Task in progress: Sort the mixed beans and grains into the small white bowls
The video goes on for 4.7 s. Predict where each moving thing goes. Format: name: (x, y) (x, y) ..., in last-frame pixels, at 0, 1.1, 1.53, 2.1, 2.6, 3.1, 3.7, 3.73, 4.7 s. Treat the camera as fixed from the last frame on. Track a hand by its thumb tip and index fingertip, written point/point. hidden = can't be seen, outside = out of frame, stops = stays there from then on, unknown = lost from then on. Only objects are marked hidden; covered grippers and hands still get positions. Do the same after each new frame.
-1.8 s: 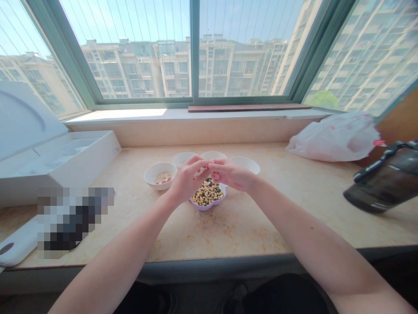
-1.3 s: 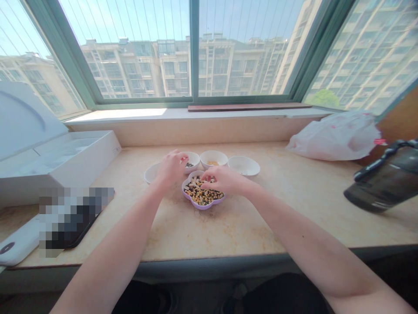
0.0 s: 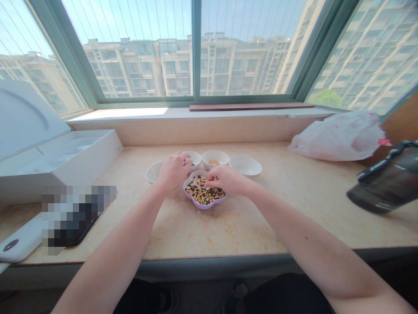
black bean: (207, 183) (207, 166) (191, 162) hidden hidden hidden hidden hidden hidden
yellow soybean: hidden hidden hidden hidden (210, 188) (204, 165) (215, 156) (215, 156) hidden
left hand: (190, 161)/(191, 160) (204, 165)/(206, 167) (189, 163)/(191, 165) (187, 159)/(188, 163) (188, 161)/(189, 162) (203, 165)/(203, 167) (214, 190)/(216, 188) (214, 193)/(216, 190) (212, 191)/(213, 195)
right hand: (204, 187)/(211, 190) (209, 153)/(207, 168) (211, 191)/(209, 186) (216, 197)/(212, 193) (213, 194)/(210, 195) (203, 167)/(203, 173) (216, 158)/(213, 158) (217, 157)/(213, 157) (215, 162)/(213, 163)

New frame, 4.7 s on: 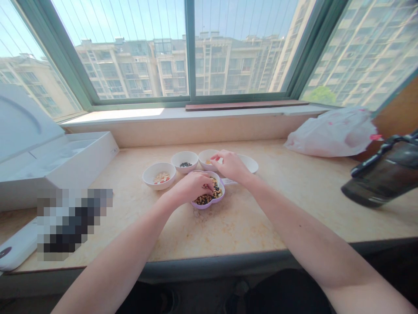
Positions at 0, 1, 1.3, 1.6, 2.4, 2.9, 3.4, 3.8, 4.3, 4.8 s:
small white grain: hidden (203, 169) (204, 168) (212, 159) (236, 154) hidden hidden hidden hidden hidden
black bean: hidden hidden hidden hidden hidden hidden (213, 181) (202, 161) hidden hidden
left hand: (210, 190)/(211, 195) (206, 172)/(200, 175) (205, 172)/(203, 171) (204, 176)/(204, 167) (207, 193)/(208, 199) (207, 193)/(209, 198) (207, 183)/(212, 185) (202, 162)/(205, 162) (184, 149)/(185, 147) (183, 161)/(187, 164)
right hand: (212, 162)/(210, 162) (200, 176)/(204, 178) (199, 173)/(204, 177) (210, 159)/(212, 166) (238, 156)/(236, 156) (240, 162)/(235, 161) (237, 162)/(234, 161) (230, 158)/(227, 159) (207, 190)/(201, 191) unknown

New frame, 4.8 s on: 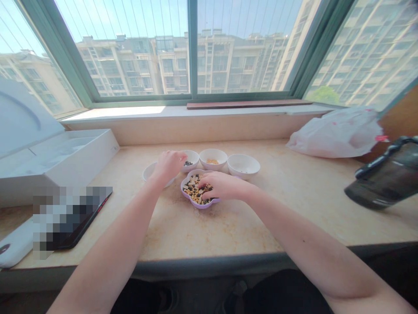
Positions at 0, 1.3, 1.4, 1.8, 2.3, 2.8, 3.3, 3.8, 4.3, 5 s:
small white grain: hidden (214, 159) (221, 150) (228, 143) (231, 152) hidden hidden hidden hidden hidden
yellow soybean: hidden hidden hidden hidden hidden hidden (213, 180) (203, 167) (202, 167) hidden
left hand: (184, 160)/(187, 163) (194, 168)/(198, 169) (200, 174)/(203, 177) (208, 199)/(212, 196) (209, 194)/(211, 198) (211, 191)/(211, 193) (212, 186)/(211, 190) (205, 169)/(202, 172) (201, 171)/(200, 158) (207, 194)/(211, 198)

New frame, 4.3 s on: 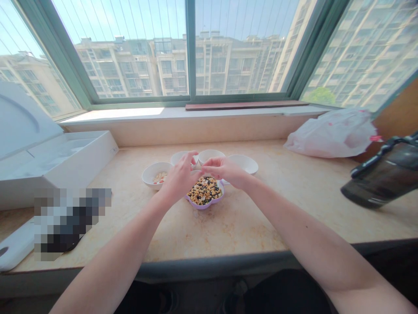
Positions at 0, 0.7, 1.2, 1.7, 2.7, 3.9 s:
yellow soybean: hidden hidden hidden (209, 176) (204, 170) (217, 154)
left hand: (201, 171)/(200, 159) (207, 195)/(211, 199) (210, 189)/(209, 192) (209, 180)/(206, 182) (203, 171)/(201, 172) (207, 195)/(209, 198)
right hand: (200, 169)/(204, 173) (213, 161)/(211, 160) (213, 160)/(212, 161) (212, 162)/(211, 162) (201, 172)/(206, 178) (217, 155)/(215, 154)

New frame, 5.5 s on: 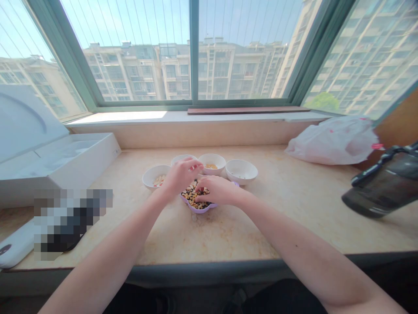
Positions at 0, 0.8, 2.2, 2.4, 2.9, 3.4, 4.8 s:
left hand: (202, 167)/(204, 170) (197, 167)/(201, 167) (206, 198)/(209, 199) (205, 198)/(208, 201) (207, 195)/(206, 199) (195, 165)/(194, 166) (205, 200)/(211, 203)
right hand: (197, 199)/(201, 199) (199, 191)/(195, 195) (219, 161)/(214, 159) (217, 163)/(214, 160) (216, 163)/(213, 162) (210, 165)/(208, 165) (221, 159)/(217, 158)

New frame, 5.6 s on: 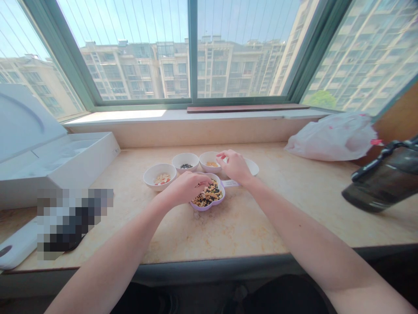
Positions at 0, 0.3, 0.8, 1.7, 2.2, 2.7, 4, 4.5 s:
yellow soybean: (210, 181) (198, 159) (203, 164) (207, 165) hidden hidden hidden hidden
left hand: (205, 184)/(213, 187) (197, 162)/(201, 159) (199, 165)/(202, 165) (197, 178)/(197, 178) unknown
right hand: (218, 159)/(216, 159) (217, 159)/(215, 159) (202, 164)/(203, 174) (206, 166)/(208, 168) (218, 158)/(215, 157) (218, 158)/(216, 157) (197, 197)/(192, 193) (197, 196)/(193, 196)

